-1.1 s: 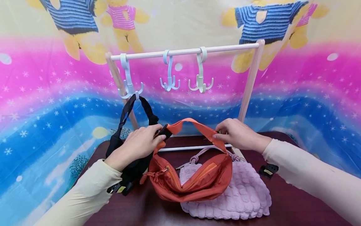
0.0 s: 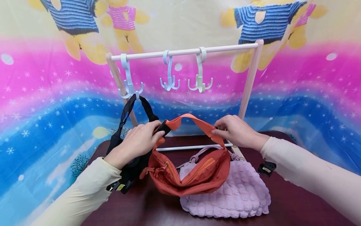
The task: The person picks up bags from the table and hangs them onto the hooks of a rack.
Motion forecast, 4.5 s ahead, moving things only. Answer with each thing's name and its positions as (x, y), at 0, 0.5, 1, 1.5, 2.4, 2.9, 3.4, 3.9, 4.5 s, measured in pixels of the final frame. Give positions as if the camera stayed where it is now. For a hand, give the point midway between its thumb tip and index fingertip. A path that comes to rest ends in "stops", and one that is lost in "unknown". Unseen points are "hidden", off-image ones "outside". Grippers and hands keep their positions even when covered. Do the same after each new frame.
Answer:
orange crossbody bag: (189, 175) (189, 172) (187, 164) (186, 166) (185, 164) (183, 162) (182, 161) (181, 160) (178, 159)
left hand: (165, 132) (165, 130) (165, 130) (165, 129) (166, 126) (164, 122) (163, 119) (162, 117) (159, 114)
right hand: (213, 134) (214, 131) (212, 130) (212, 129) (212, 127) (209, 123) (209, 122) (206, 119) (205, 118)

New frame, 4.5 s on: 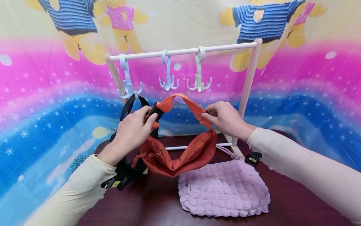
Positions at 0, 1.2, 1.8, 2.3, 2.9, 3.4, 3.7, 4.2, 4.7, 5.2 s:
orange crossbody bag: (178, 158) (173, 156) (171, 155) (169, 153) stops
left hand: (158, 114) (154, 108) (152, 104) (150, 101) (147, 100) (146, 98) (146, 99) (145, 101) (148, 99) (148, 102)
right hand: (204, 118) (199, 112) (197, 109) (194, 107) (191, 106) (189, 105) (188, 105) (188, 107) stops

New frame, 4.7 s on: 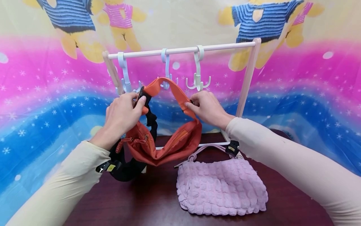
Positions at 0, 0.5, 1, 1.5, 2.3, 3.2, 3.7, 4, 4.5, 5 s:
orange crossbody bag: (164, 151) (165, 152) (166, 153) (167, 153) (168, 153) (169, 153) stops
left hand: (146, 98) (147, 102) (149, 104) (150, 105) (152, 107) (156, 111) (157, 111) (158, 110) stops
right hand: (187, 106) (187, 108) (187, 109) (187, 109) (186, 110) (184, 113) stops

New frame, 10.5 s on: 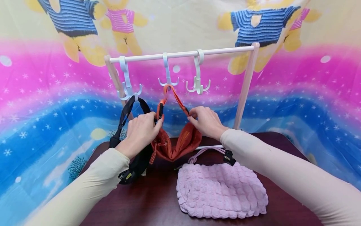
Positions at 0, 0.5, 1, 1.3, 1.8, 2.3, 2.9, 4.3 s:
left hand: (162, 121) (162, 120) (161, 119) (161, 119) (160, 121) (161, 121) (161, 124) (164, 130)
right hand: (189, 117) (189, 118) (189, 118) (189, 118) (190, 117) (191, 118) (191, 123) (193, 130)

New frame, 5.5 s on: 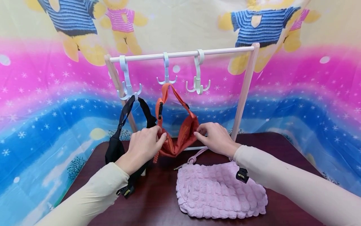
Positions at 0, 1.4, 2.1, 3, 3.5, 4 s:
left hand: (165, 135) (170, 145) (171, 151) (178, 156) (182, 159) (186, 158)
right hand: (196, 135) (205, 144) (212, 148) (215, 153) (219, 158) (223, 160)

